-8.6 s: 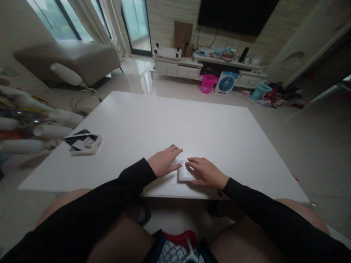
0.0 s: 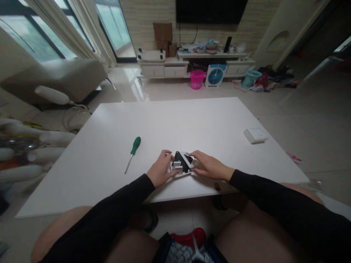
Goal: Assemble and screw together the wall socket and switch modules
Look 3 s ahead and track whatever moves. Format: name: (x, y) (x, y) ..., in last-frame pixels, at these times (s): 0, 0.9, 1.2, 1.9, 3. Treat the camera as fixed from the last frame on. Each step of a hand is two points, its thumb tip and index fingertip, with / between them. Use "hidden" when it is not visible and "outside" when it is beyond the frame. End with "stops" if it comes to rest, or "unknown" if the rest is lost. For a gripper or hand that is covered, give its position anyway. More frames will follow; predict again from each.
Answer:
small white socket cover plate: (177, 165) (163, 156) (163, 159) (159, 161) (160, 161)
small white socket cover plate: (175, 163) (161, 154) (159, 156) (157, 155) (154, 154)
left hand: (179, 171)/(175, 161) (164, 151)/(159, 153) (163, 154)/(159, 154) (160, 156)/(157, 156) (155, 155)/(154, 157)

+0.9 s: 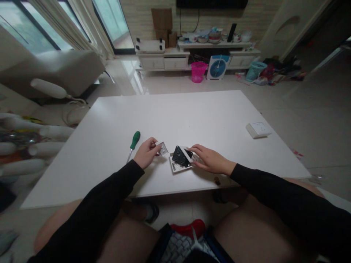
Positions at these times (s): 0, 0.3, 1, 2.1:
small white socket cover plate: (163, 149) (163, 153) (159, 155) (160, 155)
left hand: (164, 144)/(158, 147) (163, 148)/(159, 148) (160, 150)/(157, 149) (155, 149)/(154, 150)

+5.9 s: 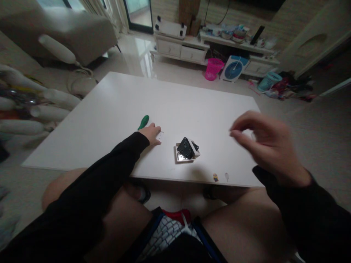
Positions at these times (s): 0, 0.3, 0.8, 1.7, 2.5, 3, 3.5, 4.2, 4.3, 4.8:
black socket module: (187, 148) (187, 148) (187, 148) (187, 148) (189, 150) (202, 134) (206, 139) stops
white square trim frame: (194, 148) (194, 148) (194, 146) (211, 136) (215, 134) stops
left hand: (160, 143)/(160, 132) (158, 143)/(157, 128) (181, 164)/(182, 140) (181, 164)/(182, 147) (182, 165)/(185, 148) (181, 165)/(184, 148) (181, 165)/(184, 148) (182, 165)/(186, 147) (182, 164)/(188, 146) (180, 161)/(189, 140)
right hand: (225, 134)/(225, 134) (193, 152)/(196, 146) (198, 152)/(196, 149) (217, 137)/(220, 138) (196, 149)/(196, 152) (210, 133)/(211, 138) (213, 137)/(213, 141) (215, 134)/(212, 134) (210, 135)/(208, 136) (196, 147)/(192, 145)

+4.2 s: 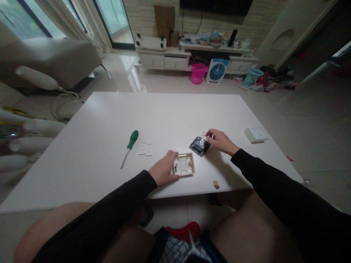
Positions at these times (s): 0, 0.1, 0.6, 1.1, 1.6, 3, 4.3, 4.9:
white square mounting box: (184, 165) (184, 165) (183, 164) (183, 156) (183, 162) (170, 148) (180, 165) (181, 166)
small metal screws: hidden hidden hidden hidden hidden (188, 155) (218, 146) (217, 148)
left hand: (179, 177)/(181, 158) (179, 176)/(182, 156) (176, 174)/(182, 150) (176, 154)/(177, 154) (178, 151)/(177, 158) (162, 149)/(162, 146) (178, 177)/(174, 151) (178, 176)/(174, 157)
right hand: (208, 138)/(205, 138) (203, 140)/(202, 142) (190, 156)/(187, 154) (188, 152)/(186, 151) (187, 153)/(181, 159) (187, 154)/(188, 154) (221, 151)/(217, 152) (220, 155)/(217, 155)

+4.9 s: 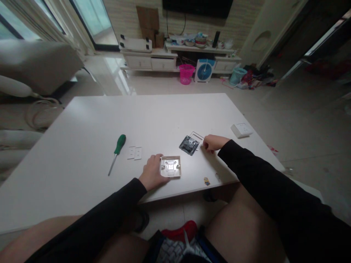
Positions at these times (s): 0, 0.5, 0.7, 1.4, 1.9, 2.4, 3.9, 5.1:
white square mounting box: (171, 167) (171, 167) (171, 167) (171, 168) (171, 167) (171, 167) (171, 163) (164, 159)
black socket module: (189, 145) (189, 145) (189, 145) (189, 145) (189, 145) (189, 145) (186, 145) (180, 165)
left hand: (169, 177)/(164, 159) (169, 178)/(164, 159) (169, 178)/(164, 159) (169, 178)/(164, 159) (168, 178)/(165, 159) (169, 177)/(165, 158) (170, 173)/(162, 152) (172, 170)/(167, 173)
right hand: (209, 152)/(207, 153) (210, 150)/(205, 151) (209, 149)/(205, 149) (216, 145)/(212, 146) (215, 145)/(212, 145) (213, 145)/(212, 146) (186, 152)/(185, 139) (181, 146)/(168, 159)

